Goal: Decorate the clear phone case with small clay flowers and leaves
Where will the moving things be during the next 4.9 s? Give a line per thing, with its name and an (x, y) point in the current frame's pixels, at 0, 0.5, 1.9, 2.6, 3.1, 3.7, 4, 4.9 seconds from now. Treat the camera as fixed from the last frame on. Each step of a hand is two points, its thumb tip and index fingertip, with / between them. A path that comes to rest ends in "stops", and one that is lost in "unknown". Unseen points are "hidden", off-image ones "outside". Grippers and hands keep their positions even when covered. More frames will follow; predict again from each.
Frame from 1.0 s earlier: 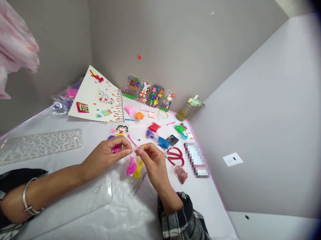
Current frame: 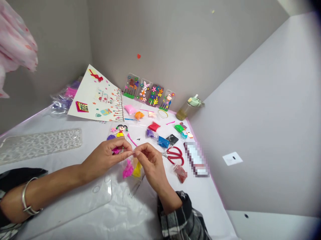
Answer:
small bag of magenta clay: (128, 169) hidden (164, 124) stops
left hand: (134, 151)/(129, 156) (134, 147)/(135, 147) (137, 148)/(123, 162) (135, 147)/(132, 153) (136, 151)/(123, 166) (136, 149)/(122, 162) (137, 151)/(131, 149) (132, 149)/(131, 152)
right hand: (134, 151)/(135, 155) (171, 127)/(169, 125) (135, 154)/(127, 150) (136, 154)/(127, 150) (137, 154)/(128, 151) (137, 153)/(129, 149) (128, 153)/(130, 145) (130, 152)/(131, 150)

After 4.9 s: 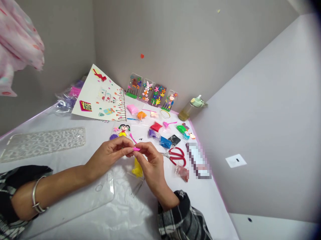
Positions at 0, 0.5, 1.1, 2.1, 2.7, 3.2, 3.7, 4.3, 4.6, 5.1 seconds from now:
piece of magenta clay: (136, 149) (141, 151) (127, 169) hidden hidden hidden (140, 224) (119, 193) (116, 192) (116, 198)
plain clear phone case: (77, 203) (77, 203) (83, 196) hidden hidden (98, 195) stops
left hand: (135, 148)/(133, 152) (134, 149)/(134, 149) (80, 215)/(98, 186) (100, 206)/(140, 147) unknown
right hand: (133, 151)/(134, 149) (136, 149)/(135, 149) (123, 172)/(119, 176) outside/(29, 163) unknown

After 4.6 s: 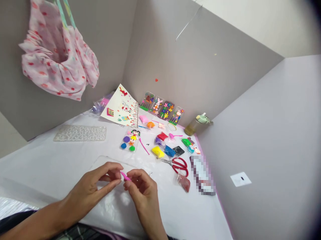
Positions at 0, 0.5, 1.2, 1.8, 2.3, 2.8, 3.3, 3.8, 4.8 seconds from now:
piece of magenta clay: (125, 177) (125, 182) (124, 184) (137, 182) (136, 181) (135, 182) (133, 183) (130, 183) (130, 180)
left hand: (120, 179)/(122, 175) (120, 180)/(121, 183) (118, 181)/(117, 187) (110, 167)/(107, 170) (109, 165)/(110, 164) (106, 162)/(98, 176) (106, 164)/(102, 168) (107, 164)/(106, 168) (120, 181)/(123, 180)
right hand: (124, 180)/(125, 179) (122, 184)/(121, 184) (121, 184)/(116, 185) (131, 180)/(128, 183) (130, 179)/(126, 181) (128, 180)/(125, 182) (126, 180)/(122, 183) (124, 183)/(118, 184) (124, 182)/(124, 182)

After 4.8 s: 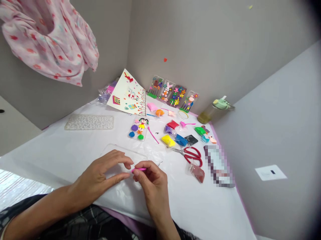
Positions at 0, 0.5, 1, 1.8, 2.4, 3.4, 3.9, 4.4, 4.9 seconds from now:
piece of magenta clay: (139, 169) (136, 171) (127, 182) (132, 173) (131, 174) stops
left hand: (128, 170)/(131, 168) (130, 169)/(131, 173) (122, 158)/(122, 162) (119, 154)/(118, 160) (117, 155)/(114, 160) (111, 151)/(112, 152) (112, 154)/(114, 155) (113, 154)/(112, 157) (113, 155)/(111, 156)
right hand: (132, 170)/(133, 170) (131, 170)/(131, 172) (123, 183)/(127, 186) (129, 171)/(131, 174) (129, 172)/(130, 175) (129, 173)/(129, 176) stops

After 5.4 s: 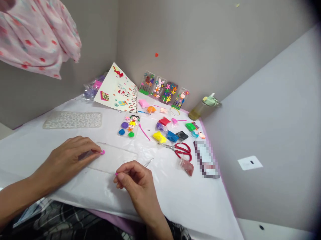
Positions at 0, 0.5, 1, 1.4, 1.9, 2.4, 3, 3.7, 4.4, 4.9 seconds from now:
piece of magenta clay: (117, 174) (117, 174) (119, 173) (118, 174) (120, 178) (123, 183) hidden hidden hidden hidden
right hand: (114, 175)/(116, 176) (114, 176)/(116, 175) (114, 174)/(117, 173) (112, 173)/(119, 174) (114, 173)/(118, 174) (110, 185)/(114, 184) (116, 175)/(121, 177) (116, 176)/(120, 179) stops

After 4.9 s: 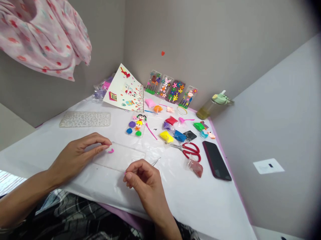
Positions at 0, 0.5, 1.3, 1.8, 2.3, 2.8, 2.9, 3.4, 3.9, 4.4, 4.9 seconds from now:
piece of magenta clay: hidden hidden hidden hidden (128, 169) (115, 200) (115, 202) (127, 174) (127, 174) (127, 175) (129, 171)
left hand: (109, 146)/(108, 147) (115, 143)/(113, 148) (115, 146)/(115, 153) (114, 142)/(122, 140) (123, 167)/(126, 168) (120, 163)/(119, 168) (118, 158)/(118, 160) (117, 158)/(117, 158) (105, 146)/(96, 163) (111, 153)/(110, 151) (110, 149)/(106, 155)
right hand: (123, 175)/(126, 177) (122, 176)/(126, 177) (120, 176)/(124, 177) (123, 173)/(126, 175) (123, 170)/(127, 170) (110, 197)/(117, 201) (108, 204)/(119, 204) (125, 172)/(127, 175) (124, 172)/(127, 175) (125, 171)/(126, 174) (127, 168)/(127, 170)

